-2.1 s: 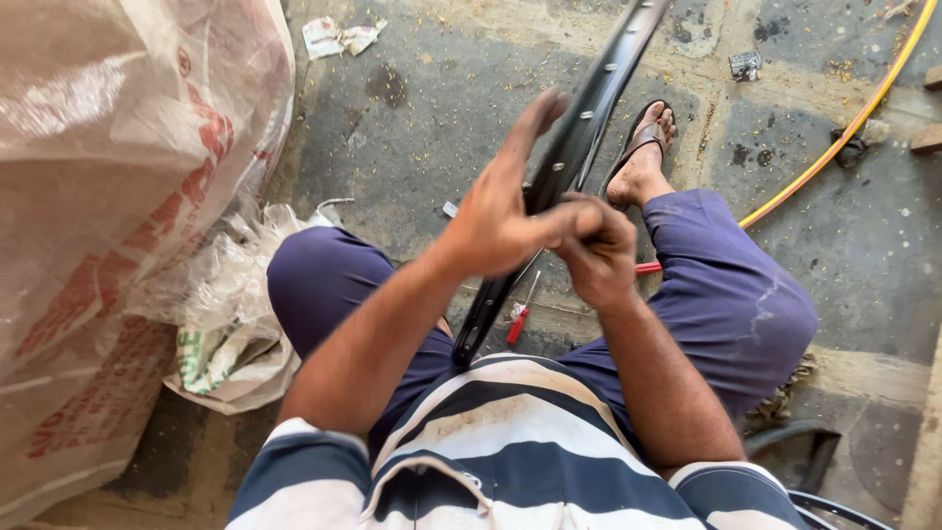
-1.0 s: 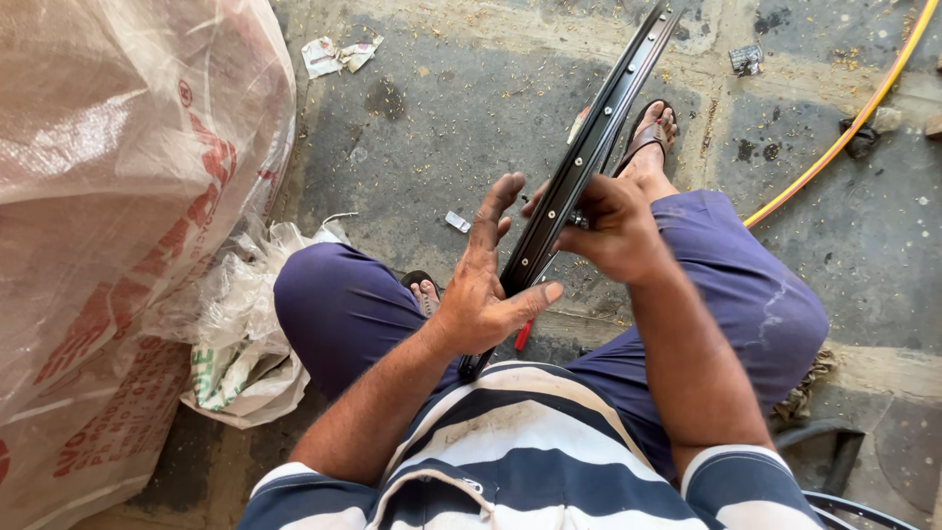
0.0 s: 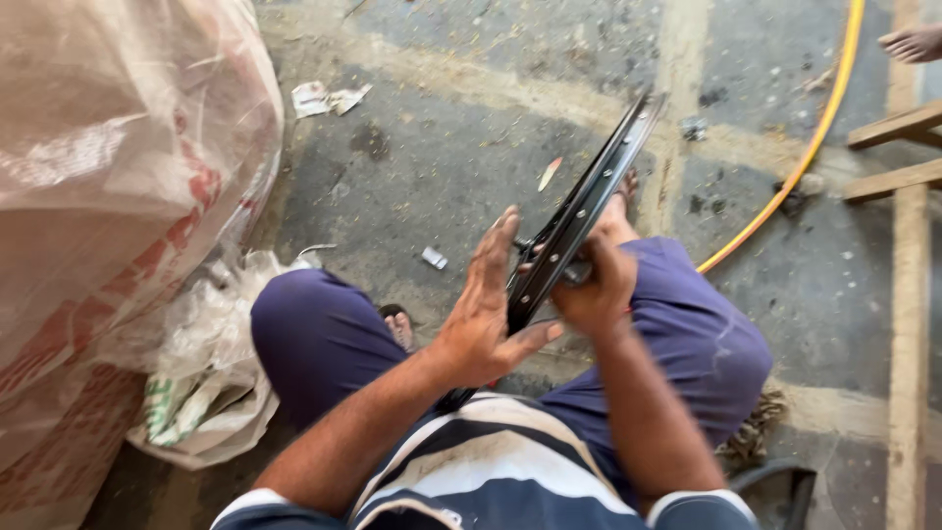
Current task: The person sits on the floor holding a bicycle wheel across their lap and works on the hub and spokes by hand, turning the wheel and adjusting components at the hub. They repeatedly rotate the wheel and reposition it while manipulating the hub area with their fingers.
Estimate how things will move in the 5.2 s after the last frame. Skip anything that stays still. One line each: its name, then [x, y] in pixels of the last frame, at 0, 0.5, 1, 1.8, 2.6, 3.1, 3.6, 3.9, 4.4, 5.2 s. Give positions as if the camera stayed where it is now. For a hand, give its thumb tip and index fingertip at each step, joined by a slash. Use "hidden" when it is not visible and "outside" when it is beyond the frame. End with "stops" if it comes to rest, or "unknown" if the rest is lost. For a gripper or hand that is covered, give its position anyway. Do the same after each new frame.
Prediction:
black bicycle wheel: [567, 243] [556, 245] [552, 241] [553, 238] [553, 243] [543, 246] [542, 256] [544, 254] [542, 233] [556, 251]
small metal spoke wrench: [577, 272] [571, 273] [564, 274] hidden [563, 277] [565, 247] hidden hidden hidden hidden
left hand: [559, 327]/[506, 215] [552, 342]/[498, 225] [549, 339]/[493, 223] [543, 342]/[490, 226] [547, 339]/[491, 227] [517, 339]/[507, 256] [509, 377]/[500, 306] [540, 323]/[520, 240] [541, 308]/[498, 211] [543, 351]/[496, 242]
right hand: [540, 262]/[551, 240] [530, 282]/[521, 250] [519, 264]/[555, 258] [553, 267]/[527, 247] [507, 251]/[565, 262] [573, 258]/[573, 242] [565, 243]/[551, 226] [576, 251]/[569, 234] [519, 264]/[514, 222] [530, 276]/[534, 249]

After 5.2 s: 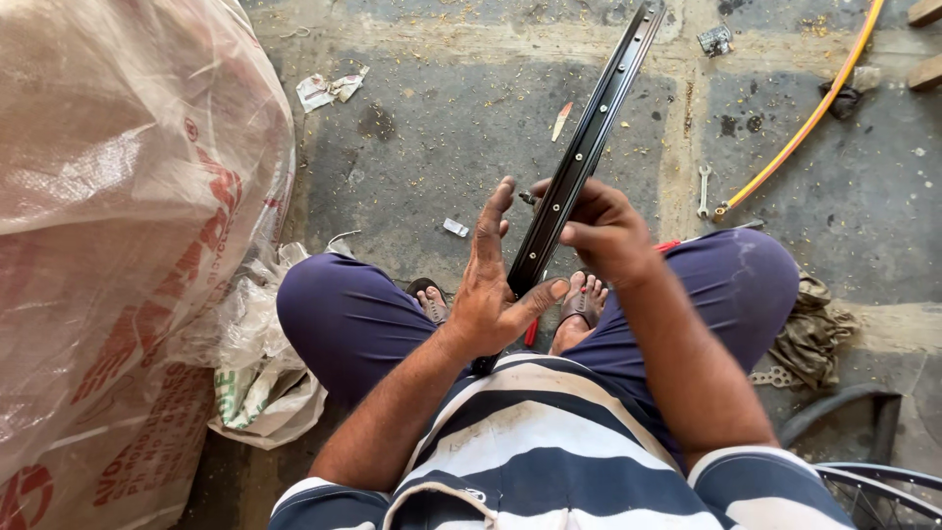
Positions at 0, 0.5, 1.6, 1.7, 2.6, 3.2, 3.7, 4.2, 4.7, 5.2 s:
left hand: [563, 291]/[500, 189] [585, 222]/[536, 111] [559, 283]/[507, 185] [568, 289]/[511, 189] [573, 295]/[513, 193] [566, 287]/[500, 186] [557, 283]/[496, 189] stops
right hand: [542, 220]/[543, 192] [571, 215]/[573, 194] [542, 222]/[566, 199] [536, 208]/[566, 184] [555, 216]/[578, 188] [533, 186]/[576, 200] [537, 222]/[540, 178] [529, 183]/[540, 156] [527, 194]/[577, 192] [570, 212]/[555, 170]

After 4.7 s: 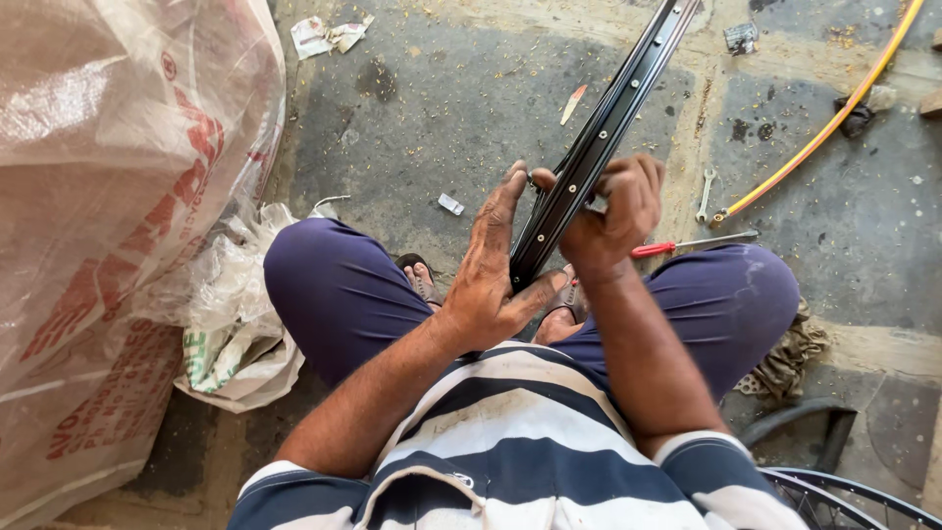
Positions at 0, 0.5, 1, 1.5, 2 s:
right hand: [536, 181]/[589, 186] [580, 207]/[569, 159] [597, 177]/[571, 158] [561, 218]/[561, 172] [579, 193]/[583, 170]

